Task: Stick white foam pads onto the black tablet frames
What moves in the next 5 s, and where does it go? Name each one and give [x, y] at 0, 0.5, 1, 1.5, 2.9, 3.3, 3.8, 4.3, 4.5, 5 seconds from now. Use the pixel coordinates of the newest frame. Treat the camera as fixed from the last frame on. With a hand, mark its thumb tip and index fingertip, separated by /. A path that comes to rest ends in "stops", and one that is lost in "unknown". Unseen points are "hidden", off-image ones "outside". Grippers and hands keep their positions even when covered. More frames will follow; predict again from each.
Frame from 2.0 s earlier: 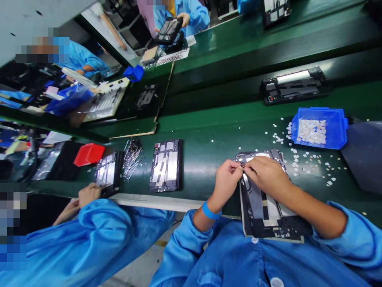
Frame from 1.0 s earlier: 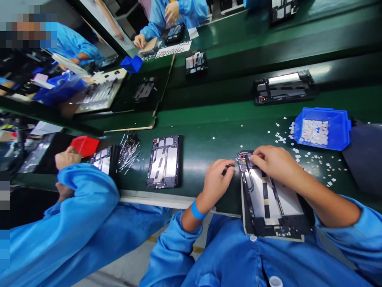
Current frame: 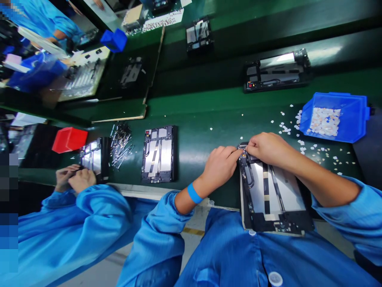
left hand: [235, 159]/[242, 152] [233, 159]/[243, 153] [232, 156]/[241, 150] [231, 165]/[238, 159] [288, 176]/[285, 164] [240, 162]/[241, 165] [246, 165]/[246, 160] [248, 166]/[247, 159] stops
right hand: [249, 147]/[253, 154] [251, 147]/[250, 151] [293, 155]/[279, 149] [261, 162]/[246, 158] [317, 176]/[315, 182] [273, 158]/[265, 156] [267, 152]/[257, 146] stops

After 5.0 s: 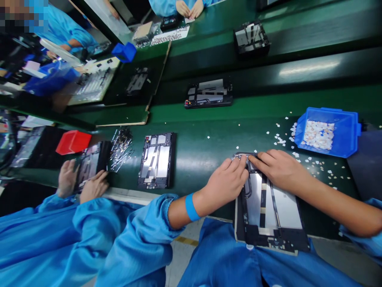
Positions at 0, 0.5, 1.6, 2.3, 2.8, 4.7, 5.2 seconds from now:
black tablet frame with pale edge: [269, 202] [269, 202] [269, 202] [269, 202] [269, 202] [137, 173] [48, 189]
black tablet frame: [208, 93] [208, 93] [208, 93] [208, 93] [208, 93] [208, 93] [152, 99]
left hand: [244, 178]/[243, 171] [241, 169]/[242, 172] [244, 156]/[245, 161] [244, 156]/[245, 161] [244, 157]/[245, 160] [132, 164]/[131, 153] [173, 176]/[168, 163]
right hand: [262, 166]/[250, 158] [262, 164]/[250, 158] [263, 163]/[251, 158] [263, 164]/[251, 158] [262, 163]/[250, 157] [219, 145]/[217, 143] [162, 100]/[168, 104]

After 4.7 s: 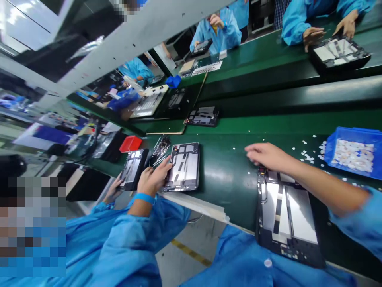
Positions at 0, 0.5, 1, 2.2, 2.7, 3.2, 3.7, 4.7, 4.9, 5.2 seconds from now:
black tablet frame with pale edge: [183, 167] [161, 161] stops
black tablet frame: [203, 116] [199, 118] [250, 156] [287, 212] stops
left hand: [174, 163]/[173, 155] [203, 177]/[199, 166] [240, 176]/[242, 168] [258, 170]/[262, 170] [260, 177]/[262, 171] [261, 177]/[262, 177] [258, 176]/[260, 178] [259, 177]/[262, 179] [257, 175]/[257, 176] [259, 177]/[259, 177]
right hand: [246, 153]/[243, 152] [200, 116]/[204, 118] [292, 186]/[282, 171] [295, 192]/[285, 184] [264, 171]/[264, 176] [266, 177]/[264, 176] [267, 173]/[262, 172] [306, 165]/[305, 168] [339, 163]/[337, 166] [265, 174]/[266, 178]

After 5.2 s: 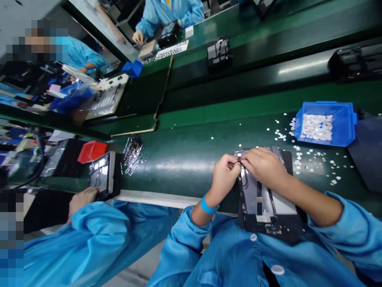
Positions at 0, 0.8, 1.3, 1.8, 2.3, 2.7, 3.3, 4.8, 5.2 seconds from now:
left hand: [237, 164]/[237, 164] [239, 165]/[239, 164] [230, 163]/[235, 158] [234, 162]/[240, 157] [230, 160]/[240, 156] [229, 161]/[237, 155] [237, 153]/[232, 139] [236, 162]/[237, 164] [240, 164]/[243, 163]
right hand: [242, 160]/[244, 164] [318, 137]/[317, 141] [246, 153]/[248, 159] [245, 152]/[248, 159] [253, 164]/[241, 162] [288, 166]/[278, 161] outside [257, 154]/[248, 150] [259, 157]/[248, 152]

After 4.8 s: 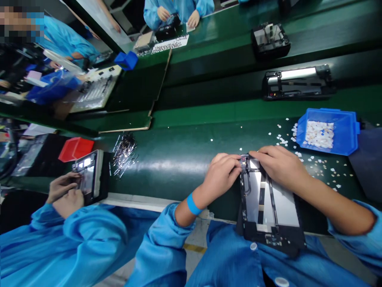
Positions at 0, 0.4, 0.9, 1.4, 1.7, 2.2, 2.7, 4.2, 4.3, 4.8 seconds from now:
black tablet frame: [270, 199] [270, 199] [270, 199] [270, 199] [270, 199] [270, 199] [270, 199] [163, 166] [161, 164] [161, 164]
left hand: [239, 168]/[240, 170] [242, 170]/[245, 169] [246, 161]/[246, 165] [245, 156]/[247, 159] [245, 156]/[246, 159] [245, 155]/[246, 159] [244, 158]/[244, 153] [149, 165]/[144, 153] [148, 163]/[142, 152] [242, 166]/[243, 164]
right hand: [261, 161]/[251, 156] [263, 163]/[251, 157] [264, 163]/[251, 157] [264, 162]/[252, 157] [263, 162]/[253, 158] [263, 163]/[253, 157] [264, 163]/[253, 159] [273, 182]/[265, 170] [274, 176]/[267, 168] [264, 167]/[256, 161]

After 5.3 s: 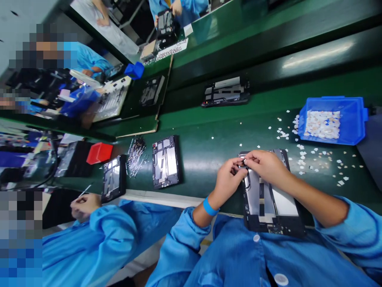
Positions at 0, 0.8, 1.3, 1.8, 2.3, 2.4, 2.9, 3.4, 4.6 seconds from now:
left hand: [243, 166]/[243, 160] [243, 168]/[245, 169] [242, 164]/[242, 164] [242, 165]/[243, 165] [240, 164]/[240, 163] [235, 164]/[236, 162] [236, 166]/[241, 159] [236, 168]/[243, 159] [231, 167]/[240, 157]
right hand: [246, 160]/[244, 163] [249, 164]/[246, 166] [314, 133]/[316, 138] [248, 165]/[247, 168] [316, 133]/[315, 136] [295, 144]/[291, 144] [249, 154]/[252, 161] [248, 154]/[251, 160] outside

